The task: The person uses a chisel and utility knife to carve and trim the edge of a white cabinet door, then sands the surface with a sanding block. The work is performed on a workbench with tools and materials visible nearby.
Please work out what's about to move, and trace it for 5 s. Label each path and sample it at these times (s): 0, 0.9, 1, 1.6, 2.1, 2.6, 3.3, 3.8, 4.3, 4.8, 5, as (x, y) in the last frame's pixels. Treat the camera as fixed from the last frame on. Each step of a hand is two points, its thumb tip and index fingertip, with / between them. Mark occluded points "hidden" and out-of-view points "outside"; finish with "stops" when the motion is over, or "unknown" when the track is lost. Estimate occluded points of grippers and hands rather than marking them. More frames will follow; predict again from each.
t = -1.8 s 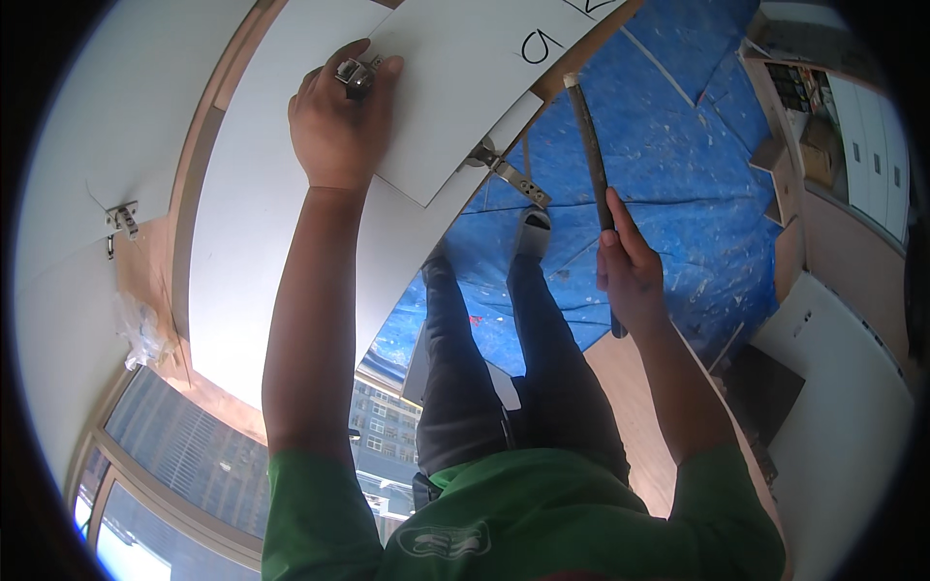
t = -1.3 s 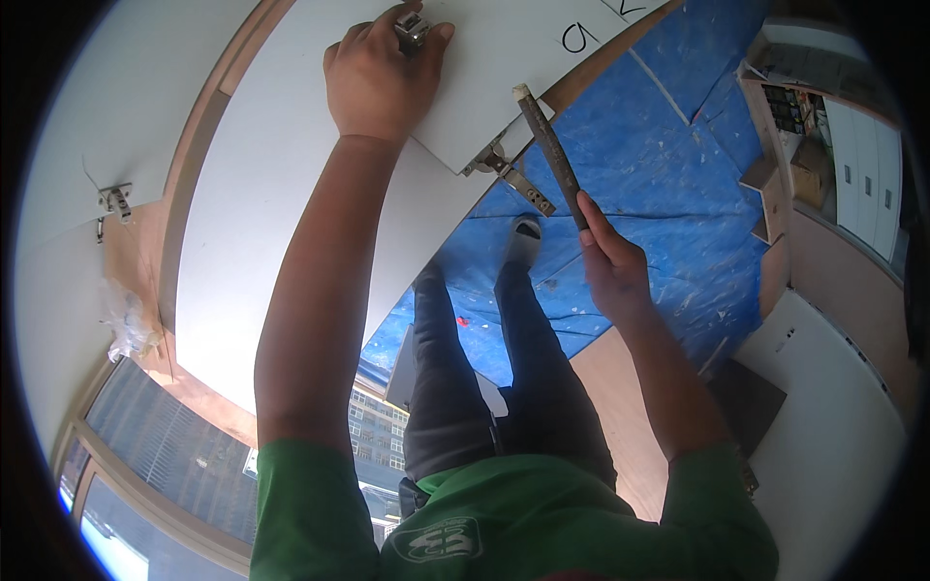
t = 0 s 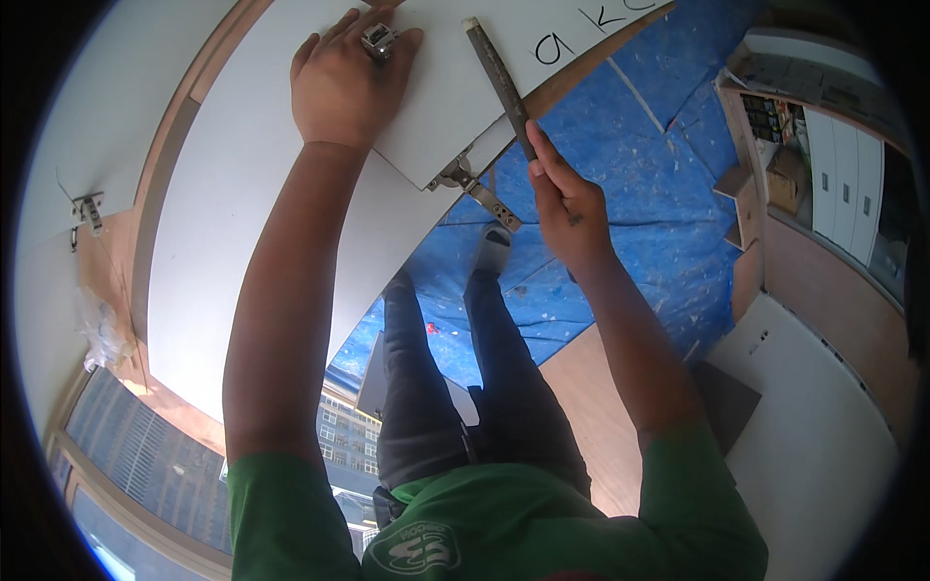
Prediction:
long metal file with black handle: (529, 145) (548, 122) (533, 188) (562, 102) (558, 135) (531, 175) (536, 230) (517, 191) (522, 204) (532, 235) (516, 184)
right hand: (530, 173)/(527, 126) (539, 156)/(547, 109) (536, 207)/(541, 161) (556, 134)/(558, 93) (550, 163)/(554, 121) (532, 201)/(536, 154) (548, 253)/(540, 211) (529, 217)/(514, 172) (536, 230)/(523, 189) (546, 260)/(537, 218) (528, 216)/(519, 168)

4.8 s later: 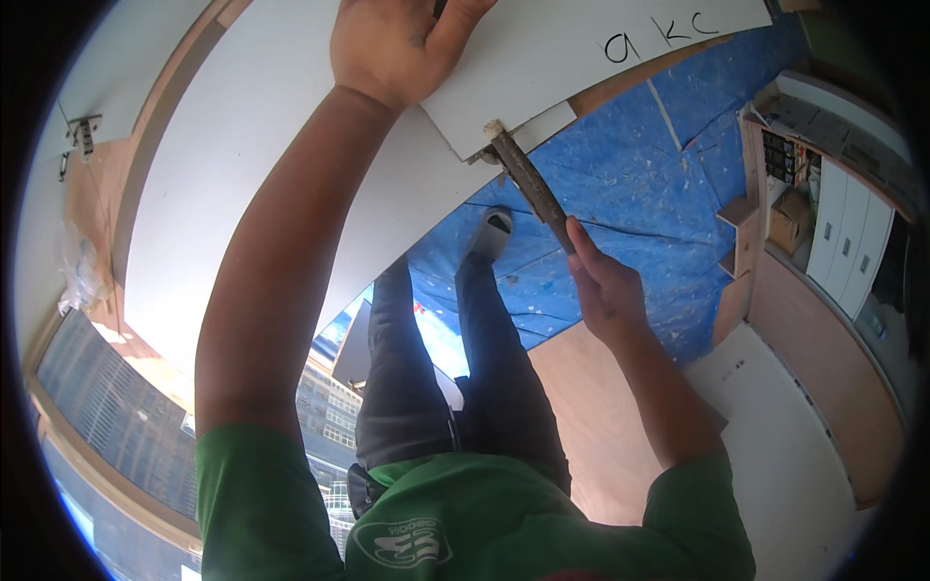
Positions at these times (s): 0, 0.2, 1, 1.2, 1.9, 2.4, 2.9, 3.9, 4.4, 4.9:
long metal file with black handle: (559, 229) (551, 174) (565, 166) (576, 163) (607, 205) (510, 246) (500, 211) (501, 197) (506, 192) (491, 241)
left hand: outside outside outside outside outside (481, 11)/outside outside (484, 2)/outside (481, 2)/outside (473, 2)/outside
right hand: (568, 257)/(569, 214) (557, 209)/(558, 159) (563, 208)/(567, 164) (575, 199)/(582, 154) (595, 231)/(610, 182) (504, 291)/(513, 249) (488, 262)/(499, 216) (489, 250)/(503, 203) (485, 236)/(504, 191) (484, 277)/(501, 229)

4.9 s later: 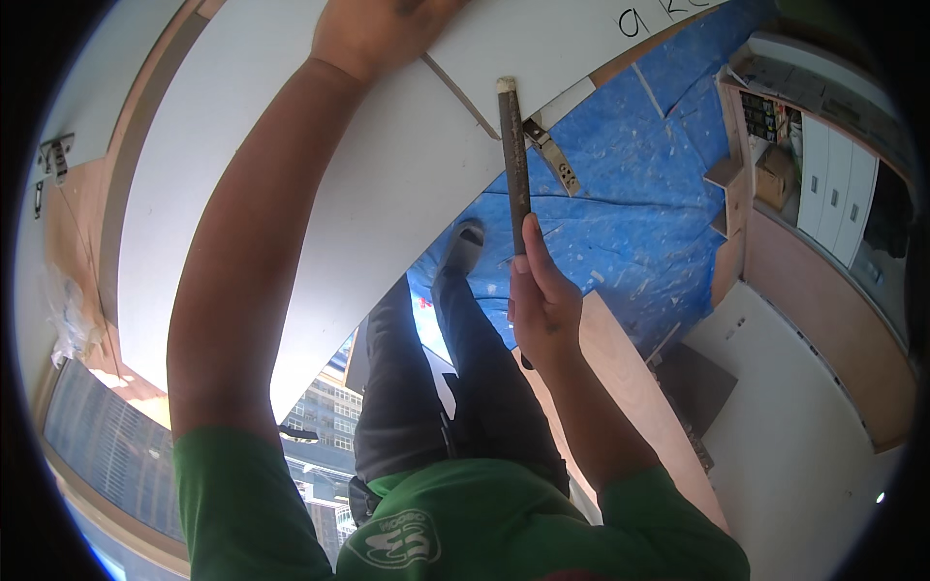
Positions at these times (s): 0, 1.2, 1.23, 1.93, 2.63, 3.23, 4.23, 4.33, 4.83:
long metal file with black handle: (520, 218) (531, 155) (531, 156) (541, 154) (531, 166) (519, 213) (518, 210) (540, 159) (607, 273)
left hand: outside outside outside outside outside outside outside outside (459, 101)/(470, 54)
right hand: (516, 257)/(529, 205) (519, 218)/(531, 167) (519, 219)/(530, 168) (538, 189)/(550, 141) (523, 228)/(534, 171) (515, 252)/(525, 199) (517, 238)/(530, 186) (531, 209)/(543, 160) (600, 279)/(611, 255)

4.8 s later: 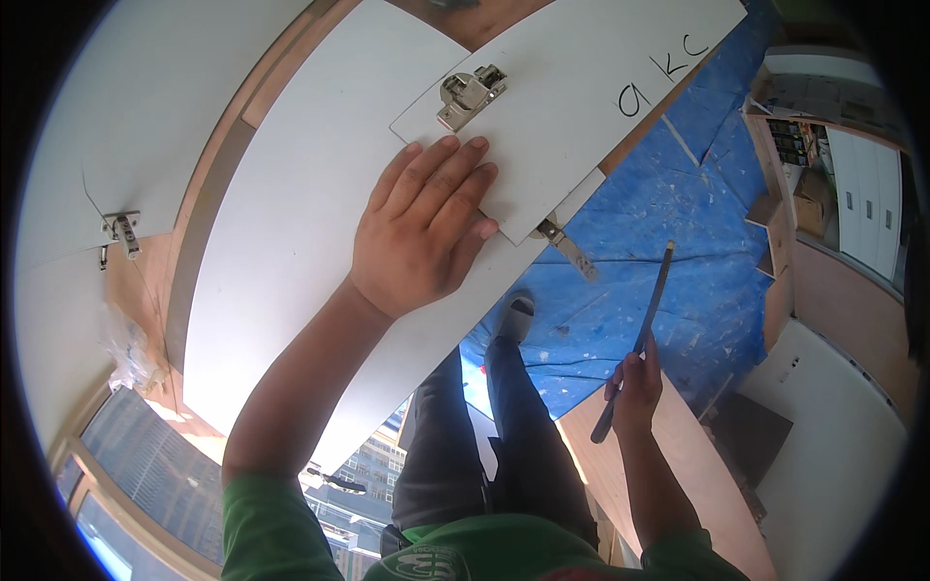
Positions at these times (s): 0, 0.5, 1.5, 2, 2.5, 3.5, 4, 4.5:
long metal file with black handle: (639, 344) (623, 353) (596, 335) (523, 335) (534, 300) (629, 332) (688, 330) (734, 317)
left hand: (479, 212)/(483, 168) (506, 304)/(510, 227) (501, 103)/(481, 56) (487, 110)/(471, 71) (492, 110)/(473, 69) (460, 178)/(459, 126) (577, 188)/(573, 119) (704, 68)/(699, 31)
right hand: (631, 352)/(644, 326) (618, 360)/(620, 340) (580, 364)/(578, 357) (516, 352)/(516, 357) (526, 321)/(523, 332) (627, 334)/(613, 347) (689, 324)/(683, 338) (735, 309)/(730, 320)

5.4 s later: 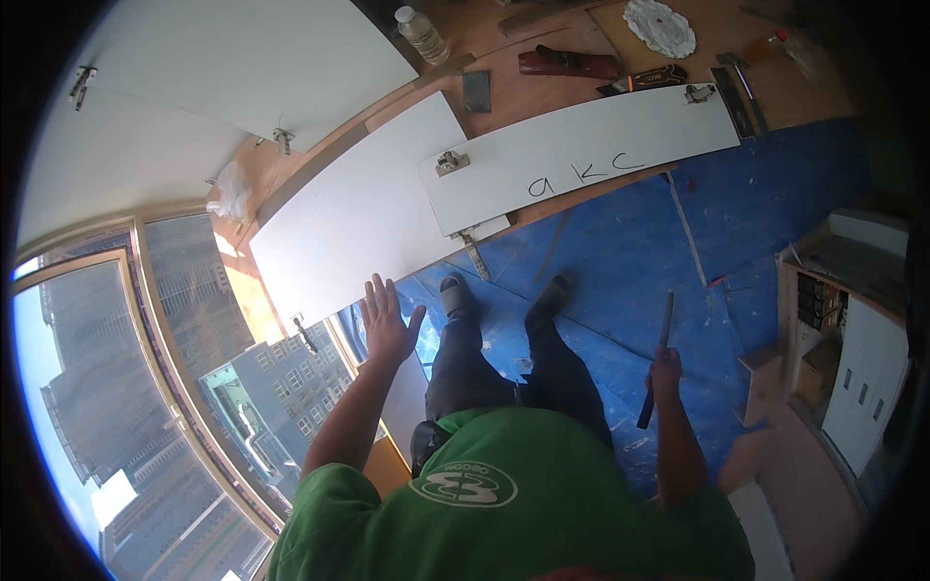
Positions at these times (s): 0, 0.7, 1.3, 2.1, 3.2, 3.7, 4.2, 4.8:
long metal file with black handle: (661, 357) (652, 332) (500, 212) (577, 66) (575, 49) stops
left hand: (420, 309)/(391, 296) (420, 323)/(424, 304) (386, 299)/(366, 301) (545, 354)/(540, 371) (575, 286)/(566, 312) (552, 379)/(547, 403) (578, 375)/(575, 391) (576, 382)/(573, 393)
right hand: (656, 347)/(655, 356) (640, 350)/(654, 351) (544, 226)/(543, 219) (591, 69)/(585, 63) (644, 153)/(651, 154) (646, 143)/(644, 137) (638, 115)/(642, 114) (650, 127)/(654, 126)

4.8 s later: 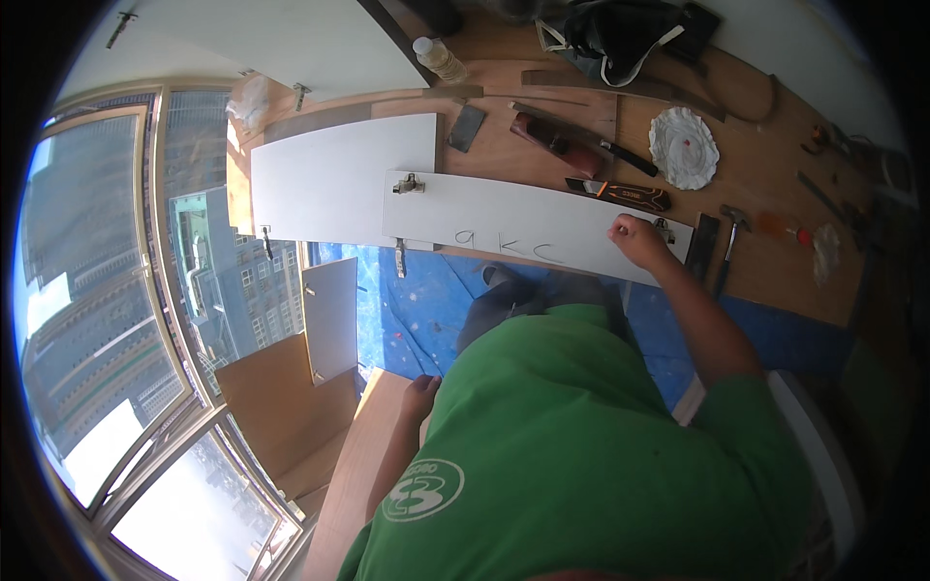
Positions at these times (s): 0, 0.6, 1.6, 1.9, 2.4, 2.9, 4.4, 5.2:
black and orange utility knife: (620, 193) (622, 193) (587, 196) (451, 266) (433, 342) (505, 394) (465, 276) (456, 255)
left hand: (436, 378)/(434, 382) (425, 365)/(427, 369) (434, 285)/(432, 280) (450, 241)/(458, 230) (419, 259)/(419, 264) (393, 215)/(386, 185) (403, 197)/(403, 218) (398, 205)/(401, 221)
right hand: (608, 234)/(616, 234) (613, 219)/(618, 208) (601, 207)/(605, 192) (497, 278)/(503, 257) (468, 342)/(479, 327) (510, 374)/(518, 363) (490, 247)/(491, 246) (489, 228)/(506, 217)

